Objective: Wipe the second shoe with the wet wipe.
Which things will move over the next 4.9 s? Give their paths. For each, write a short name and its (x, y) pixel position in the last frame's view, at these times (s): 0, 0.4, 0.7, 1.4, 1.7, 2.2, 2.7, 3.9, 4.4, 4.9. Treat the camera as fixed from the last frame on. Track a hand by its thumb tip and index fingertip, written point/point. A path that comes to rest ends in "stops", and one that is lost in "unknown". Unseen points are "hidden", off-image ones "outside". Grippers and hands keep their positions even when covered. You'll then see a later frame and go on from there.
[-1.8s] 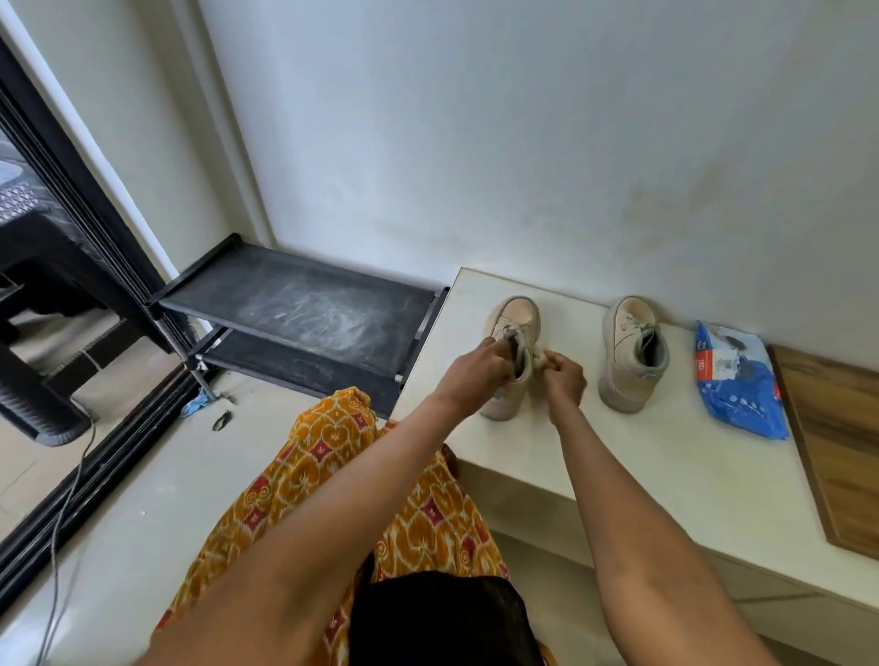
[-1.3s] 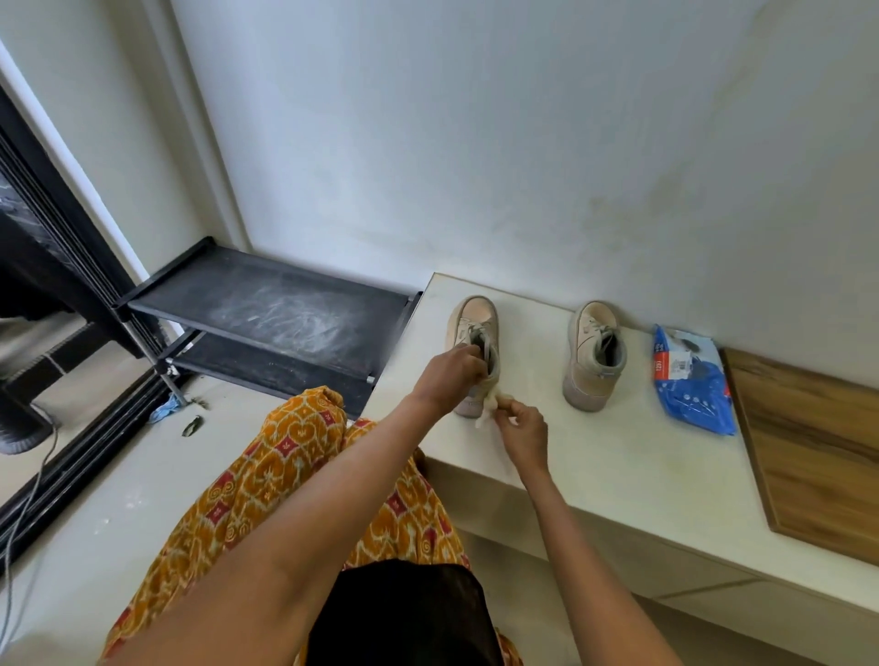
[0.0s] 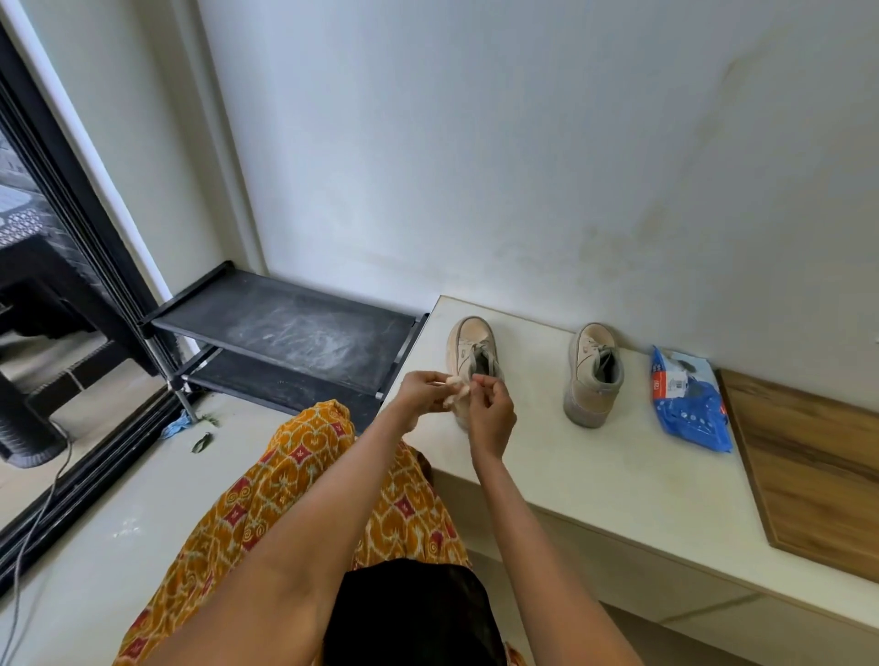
crumpled white wet wipe: (456, 389) (416, 342) (432, 324) (447, 389) (436, 373) (447, 386) (477, 419) (476, 389) (496, 377) (462, 357)
left hand: (459, 387)/(456, 386) (412, 337)/(409, 339) (427, 326)/(429, 325) (445, 392)/(447, 391) (429, 376)/(434, 374) (445, 393)/(452, 392) (481, 428)/(475, 433) (432, 373)/(438, 374) (432, 383)/(435, 378) (415, 367)/(425, 359)
right hand: (477, 384)/(473, 380) (471, 383)/(485, 371) (467, 377)/(478, 372) (464, 372)/(474, 371) (475, 384)/(482, 368) (476, 390)/(478, 377) (478, 419)/(480, 410) (486, 391)/(482, 383) (497, 373)/(496, 378) (460, 361)/(463, 362)

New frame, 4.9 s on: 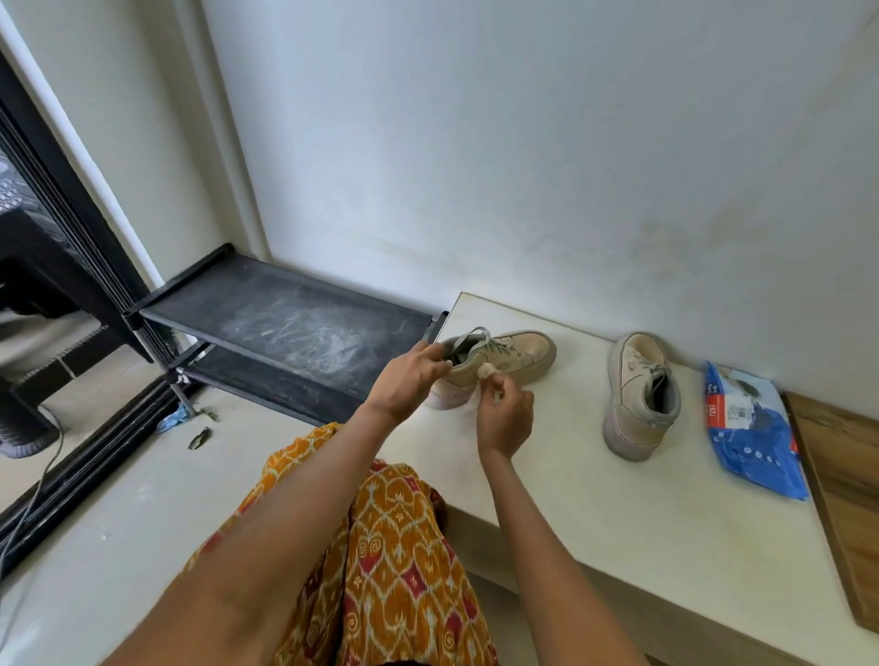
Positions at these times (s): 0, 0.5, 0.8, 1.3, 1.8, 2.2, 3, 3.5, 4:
crumpled white wet wipe: (486, 372) (481, 360) (522, 377) (492, 377) (518, 367) (522, 362) (547, 371) (546, 359) (556, 369)
left hand: (432, 383)/(444, 374) (433, 380)/(447, 370) (432, 375)/(445, 369) (449, 374)/(446, 370) (448, 369)/(439, 373) (439, 364)/(433, 367) (428, 354)/(427, 356) (436, 358)/(440, 359) (427, 357)/(436, 356)
right hand: (484, 377)/(487, 378) (477, 370)/(482, 368) (521, 378)/(523, 383) (489, 382)/(490, 385) (524, 371)/(527, 362) (527, 366)/(529, 358) (555, 369)/(555, 371) (556, 358)/(556, 355) (565, 370)/(566, 366)

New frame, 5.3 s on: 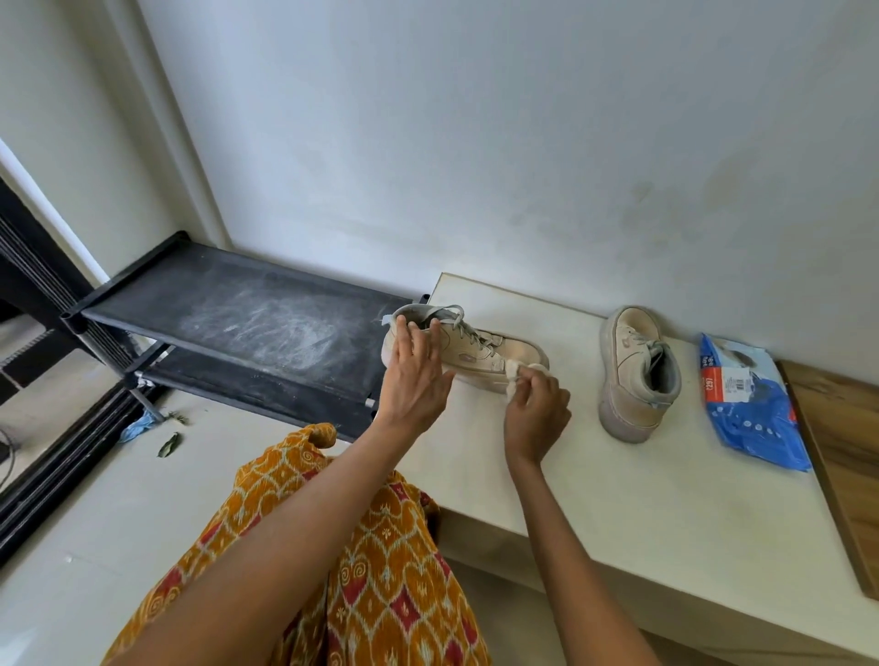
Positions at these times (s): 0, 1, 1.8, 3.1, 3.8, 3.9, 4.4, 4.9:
beige lace-up sneaker: (464, 350) (475, 360) (474, 363) (483, 364) stops
crumpled white wet wipe: (519, 371) (534, 390) (541, 383) (522, 395) (532, 399) (531, 414) (495, 341) (522, 393)
left hand: (455, 364)/(431, 314) (454, 349)/(444, 331) (476, 366)/(441, 319) (484, 383)/(482, 307) (484, 381)/(481, 309) (484, 381)/(481, 308) (477, 396)/(478, 310) (479, 397)/(477, 311)
right hand: (525, 385)/(518, 373) (548, 395)/(546, 387) (553, 381)/(542, 374) (525, 385)/(525, 388) (533, 408)/(532, 401) (535, 421)/(536, 412) (506, 347)/(497, 349) (537, 397)/(525, 393)

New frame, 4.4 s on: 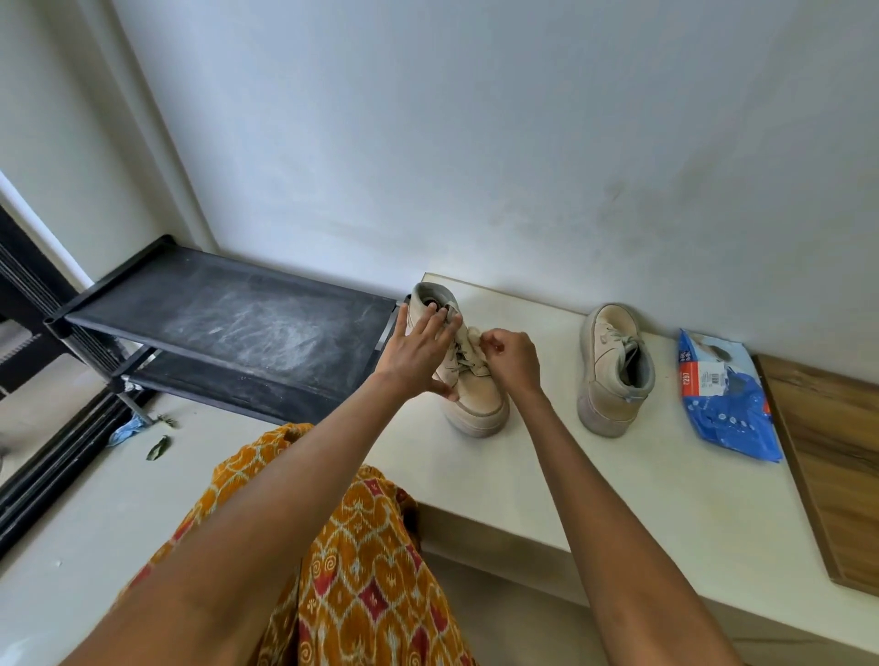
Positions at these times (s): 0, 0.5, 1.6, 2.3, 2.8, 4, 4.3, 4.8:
crumpled white wet wipe: (475, 339) (500, 390) (477, 378) (484, 378) (491, 389) (452, 392) (484, 373) (475, 349)
right hand: (485, 345)/(477, 347) (515, 394)/(503, 389) (482, 382)/(473, 381) (487, 385)/(493, 380) (493, 394)/(497, 386) (463, 410)/(461, 400) (493, 382)/(494, 380) (470, 347)/(470, 347)

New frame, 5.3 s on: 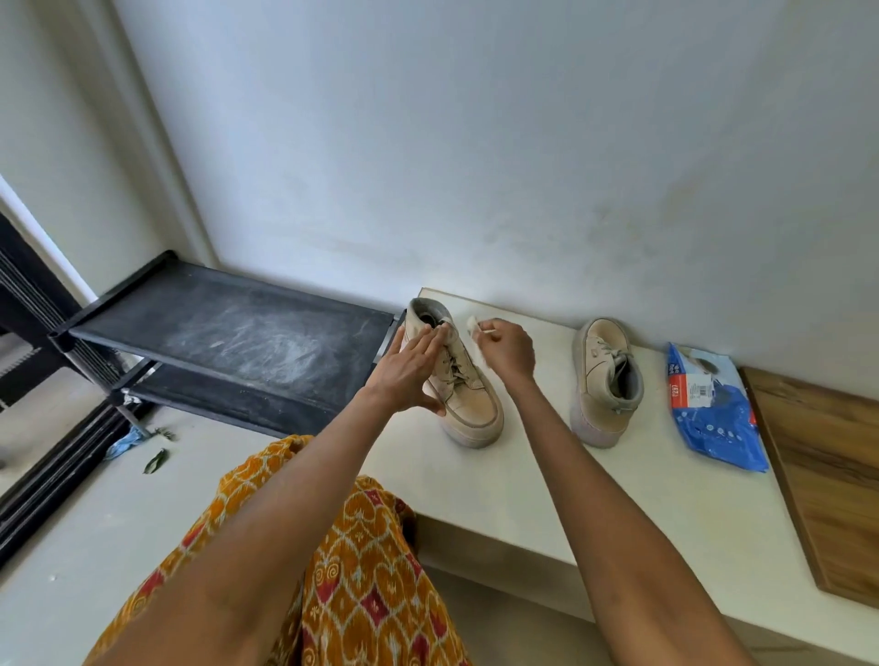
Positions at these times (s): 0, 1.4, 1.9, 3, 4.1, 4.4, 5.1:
beige lace-up sneaker: (453, 375) (452, 377) (432, 382) (441, 384) (453, 393) (458, 391) (426, 357)
crumpled white wet wipe: (474, 328) (517, 371) (466, 425) (463, 417) (513, 378) (526, 378) (520, 386)
left hand: (449, 409)/(444, 320) (448, 348)/(441, 326) (452, 332)/(454, 334) (448, 339)/(448, 340) (462, 358)/(478, 363) (462, 380)/(483, 375) (476, 387)/(484, 380)
right hand: (471, 321)/(474, 333) (528, 373)/(514, 374) (476, 426)/(466, 425) (474, 419)/(466, 411) (525, 383)/(516, 378) (537, 382)/(526, 380) (529, 383)/(526, 390)

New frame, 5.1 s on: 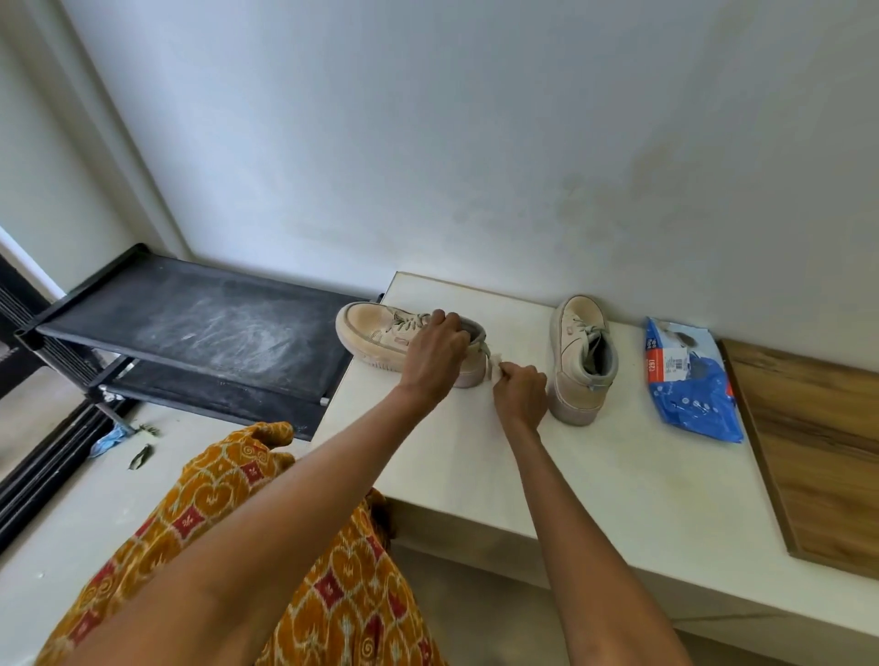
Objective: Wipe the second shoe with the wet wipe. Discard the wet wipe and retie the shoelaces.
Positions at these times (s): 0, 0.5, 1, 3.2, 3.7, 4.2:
beige lace-up sneaker: (404, 342) (433, 351) (457, 389) (448, 382) (448, 382) (467, 420)
crumpled white wet wipe: (494, 367) (497, 427) (501, 463) hidden hidden hidden
left hand: (446, 368)/(452, 361) (462, 381)/(463, 383) (468, 454)/(472, 434) (612, 605)/(617, 624) unknown
right hand: (503, 363)/(501, 370) (507, 432)/(492, 438) (508, 469)/(489, 478) unknown

